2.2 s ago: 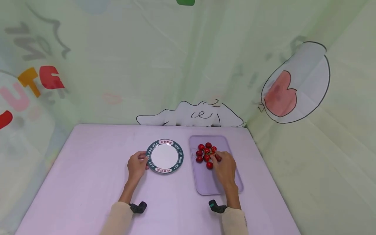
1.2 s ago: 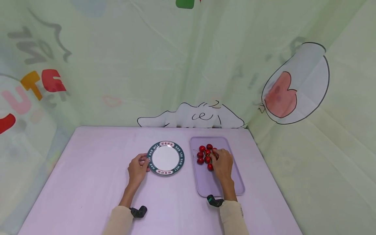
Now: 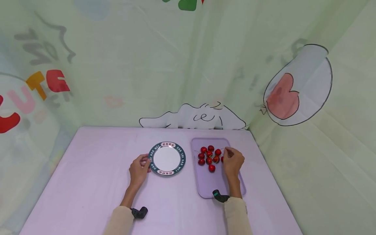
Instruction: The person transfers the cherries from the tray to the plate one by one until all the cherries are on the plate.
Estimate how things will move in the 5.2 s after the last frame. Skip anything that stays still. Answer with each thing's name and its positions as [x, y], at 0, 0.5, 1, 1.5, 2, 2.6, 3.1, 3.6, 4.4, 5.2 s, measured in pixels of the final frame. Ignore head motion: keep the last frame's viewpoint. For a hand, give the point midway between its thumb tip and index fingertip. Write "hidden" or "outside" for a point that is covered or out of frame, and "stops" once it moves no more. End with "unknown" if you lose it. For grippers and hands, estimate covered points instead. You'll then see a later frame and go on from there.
pair of red cherries: [220, 155] [221, 154] [221, 152] [213, 151] [206, 150] [196, 151] [187, 155] [182, 157] [179, 158] [177, 158]
right hand: [234, 148] [236, 147] [237, 145] [231, 144] [223, 143] [213, 144] [205, 147] [201, 150] [197, 152] [196, 153]

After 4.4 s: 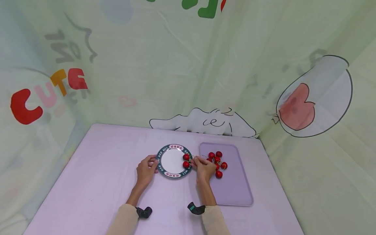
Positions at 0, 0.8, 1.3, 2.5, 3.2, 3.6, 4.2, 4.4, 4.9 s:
right hand: [204, 156] [203, 157] [203, 158] [211, 154] [225, 156] [227, 159] [226, 160] [228, 160] [235, 161]

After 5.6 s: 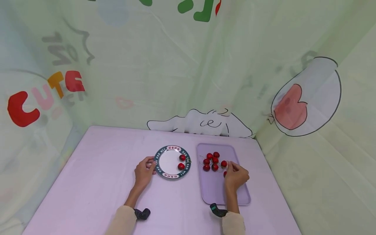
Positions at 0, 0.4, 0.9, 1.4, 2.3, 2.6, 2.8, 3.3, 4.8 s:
pair of red cherries: [225, 168] [226, 169] [227, 169] [226, 168] [215, 167] [210, 166] [208, 167] [204, 165] [182, 165]
right hand: [240, 160] [242, 161] [245, 162] [243, 162] [231, 161] [226, 161] [224, 160] [220, 160] [197, 159]

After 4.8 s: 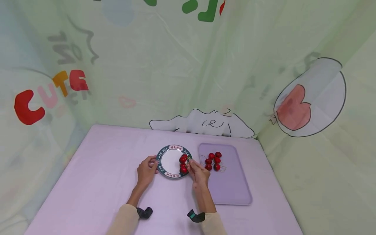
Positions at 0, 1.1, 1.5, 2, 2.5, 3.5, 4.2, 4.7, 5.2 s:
pair of red cherries: [184, 164] [178, 167] stops
right hand: [199, 159] [194, 160] [193, 161] [194, 162] [200, 161] [229, 161] [235, 165] [233, 166] [232, 167]

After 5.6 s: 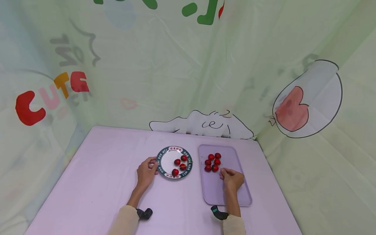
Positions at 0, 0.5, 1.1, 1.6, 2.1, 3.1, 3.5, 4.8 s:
pair of red cherries: [216, 164] [216, 164] [216, 164] [216, 163] [214, 160] [205, 156] [202, 156] [186, 158]
right hand: [231, 168] [232, 167] [231, 167] [231, 166] [228, 163] [220, 159] [218, 159] [201, 160]

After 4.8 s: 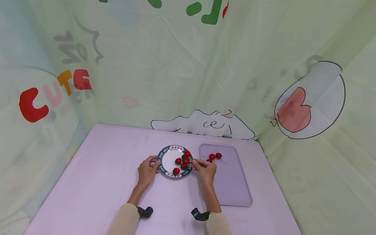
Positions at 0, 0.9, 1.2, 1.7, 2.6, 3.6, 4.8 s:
pair of red cherries: [187, 157] [176, 160] [175, 161] [173, 161] stops
right hand: [202, 160] [193, 160] [190, 161] [187, 161] [186, 161] [197, 157] [227, 154]

